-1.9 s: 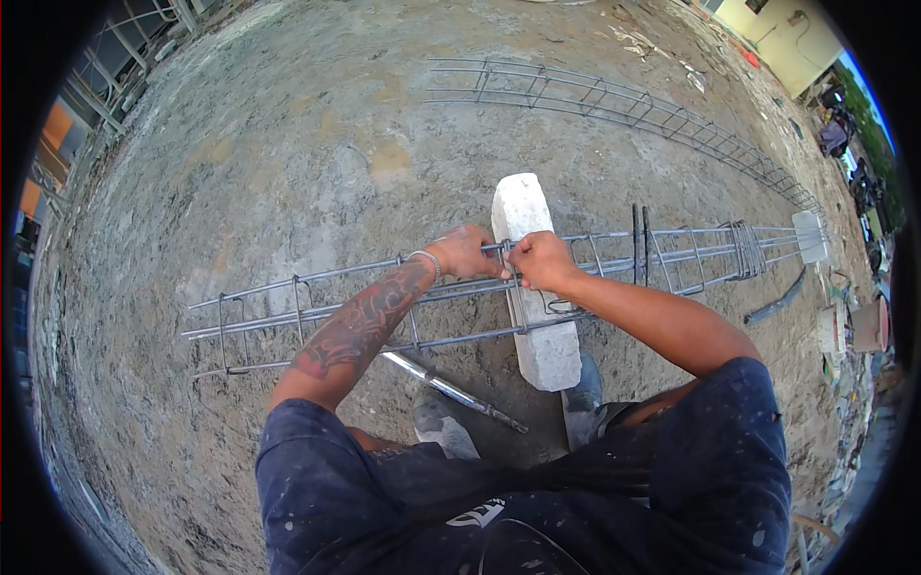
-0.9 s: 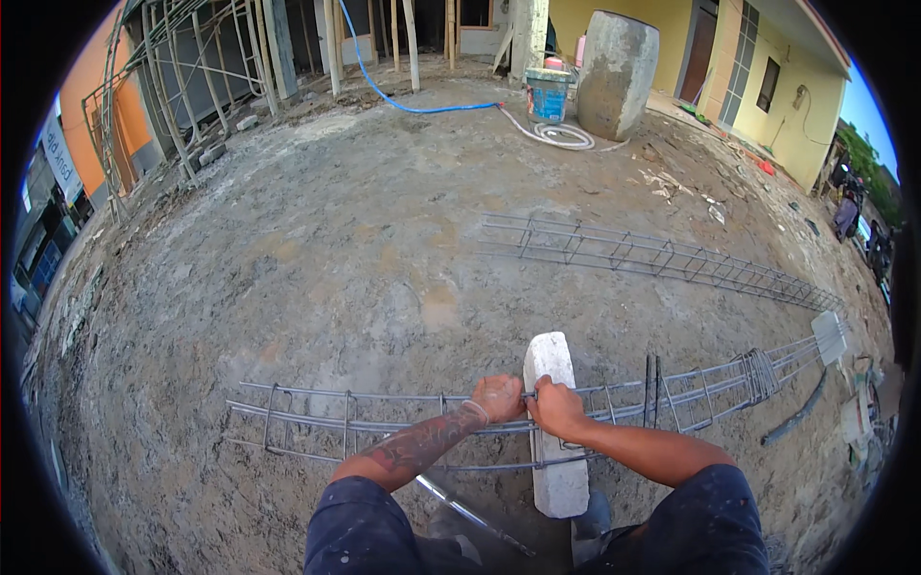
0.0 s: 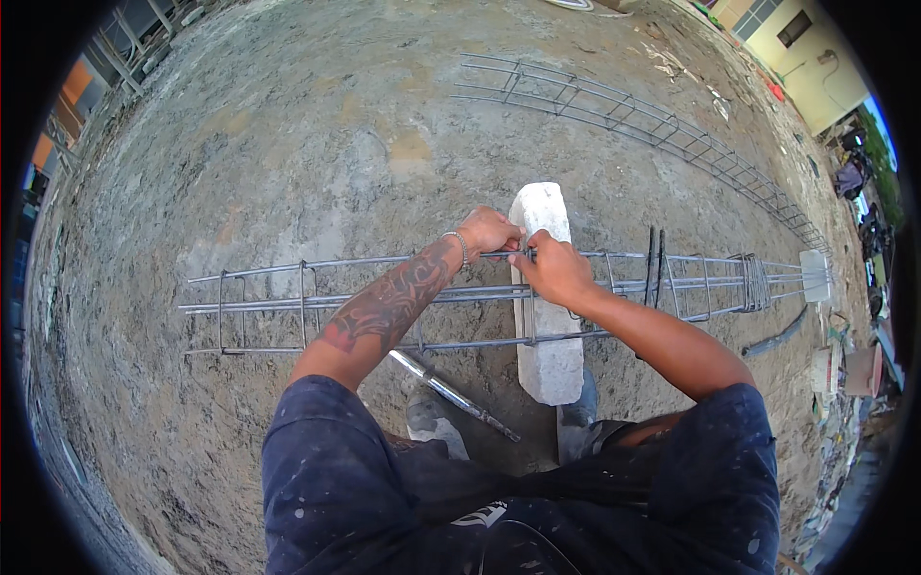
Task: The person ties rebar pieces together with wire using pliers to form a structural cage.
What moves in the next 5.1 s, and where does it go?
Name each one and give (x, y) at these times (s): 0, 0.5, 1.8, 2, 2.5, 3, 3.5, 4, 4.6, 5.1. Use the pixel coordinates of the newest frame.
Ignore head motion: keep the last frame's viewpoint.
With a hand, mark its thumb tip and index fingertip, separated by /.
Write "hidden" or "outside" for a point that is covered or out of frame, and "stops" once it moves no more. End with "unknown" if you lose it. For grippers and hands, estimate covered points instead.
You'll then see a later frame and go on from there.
long-handled black pincer pliers: (655, 270) (655, 270) (655, 270) (655, 270) (655, 270) (655, 270) (665, 286) (607, 188) (569, 192) (567, 185)
thin steel tie wire: (521, 246) (521, 235) (516, 220) (509, 223) (512, 216) (498, 211) (507, 215) (522, 202) (521, 200) (546, 190)
left hand: (525, 230)/(518, 239) (524, 227)/(517, 238) (522, 246)/(522, 242) (526, 247)/(513, 239) (545, 249)/(538, 227) (527, 241)/(513, 243) (499, 243)/(505, 236) (500, 188)/(517, 199) (495, 143)/(568, 189) (572, 254)/(572, 207)
right hand: (520, 262)/(537, 246) (531, 266)/(542, 264) (513, 208)/(513, 203) (513, 208)/(512, 204) (510, 227)/(504, 215) (639, 220)/(670, 214) (661, 252)/(677, 244) (657, 158)/(657, 155) (637, 170)/(636, 170) (613, 162)/(620, 158)

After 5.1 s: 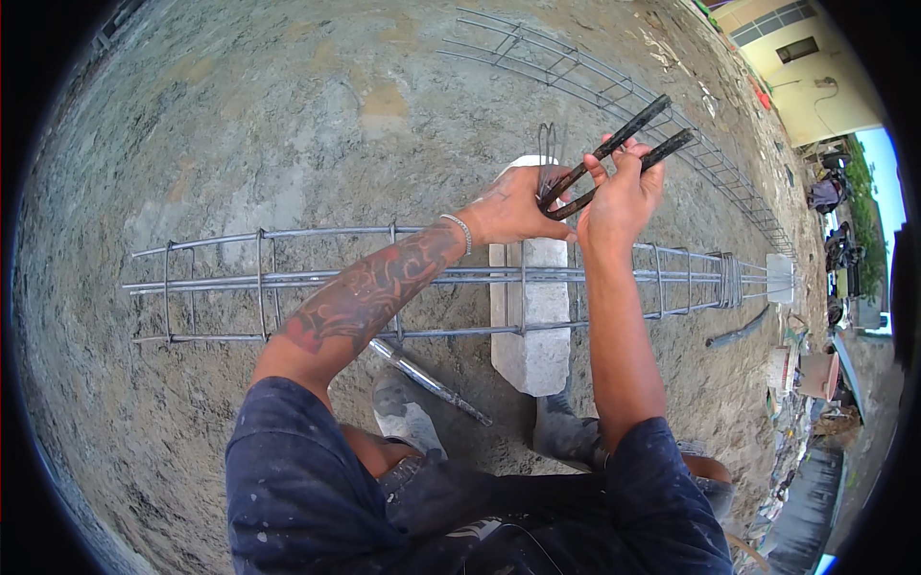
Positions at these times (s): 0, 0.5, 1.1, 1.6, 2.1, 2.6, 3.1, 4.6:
long-handled black pincer pliers: (604, 172) (602, 164) (604, 160) (604, 167) (623, 241) (611, 174) (601, 165) (604, 157)
thin steel tie wire: (545, 165) (547, 159) (570, 187) (578, 203) (599, 264) (606, 208) (611, 198) (573, 155)
left hand: (569, 238)/(569, 187) (571, 222)/(556, 200) (595, 201)/(570, 200) (594, 219)/(575, 211) (588, 267)/(592, 249) (607, 235)/(581, 205) (610, 223)/(578, 202) (583, 197)/(567, 146)
right hand: (629, 149)/(636, 146) (652, 86)/(637, 112) (625, 88)/(627, 115) (670, 83)/(634, 122) unknown

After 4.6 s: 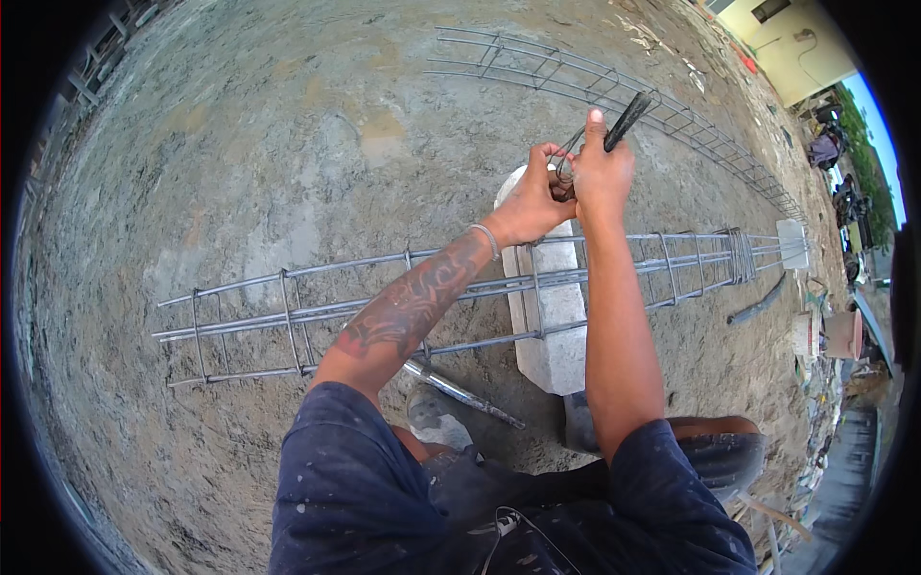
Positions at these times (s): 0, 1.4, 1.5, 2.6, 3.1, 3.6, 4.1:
long-handled black pincer pliers: (590, 161) (574, 171) (578, 166) (559, 151) (568, 162) (578, 174) (576, 163)
thin steel tie wire: (563, 161) (581, 195) (584, 188) hidden hidden hidden hidden
left hand: (578, 200)/(556, 153) (583, 232)/(574, 216) (581, 229)/(573, 215) (572, 201)/(568, 197) (577, 212)/(562, 208) (578, 218)/(567, 205) (583, 195)/(556, 195)
right hand: (592, 113)/(584, 143) (578, 147)/(587, 165) (580, 144)/(586, 163) (538, 143)/(534, 136) (557, 136)/(566, 123) (623, 118)/(593, 147) (571, 115)/(576, 140)

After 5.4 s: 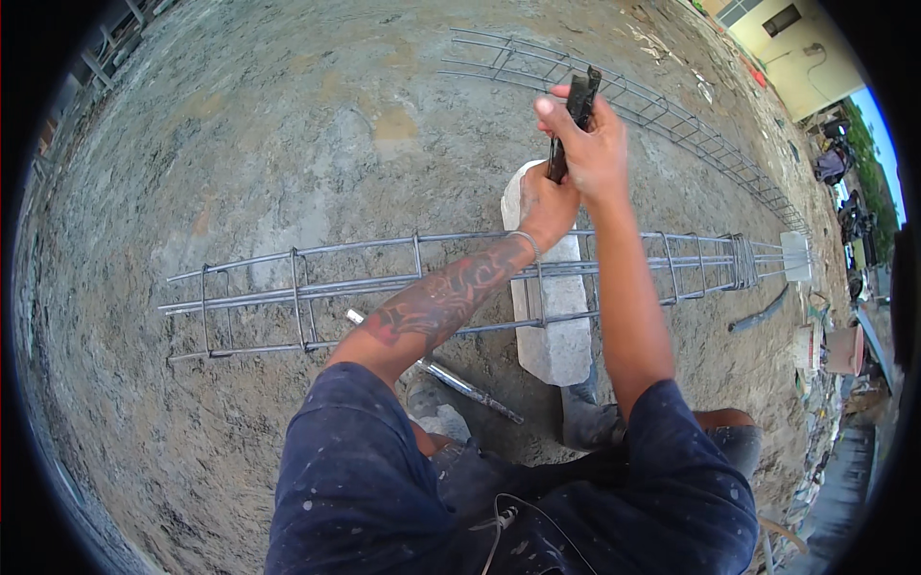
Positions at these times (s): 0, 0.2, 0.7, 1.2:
left hand: (592, 183)/(580, 180) (576, 175)/(554, 166) (583, 187)/(570, 193) (580, 183)/(562, 188)
right hand: (537, 97)/(544, 109) (530, 80)/(543, 103) (562, 106)/(566, 118) (542, 112)/(562, 123)

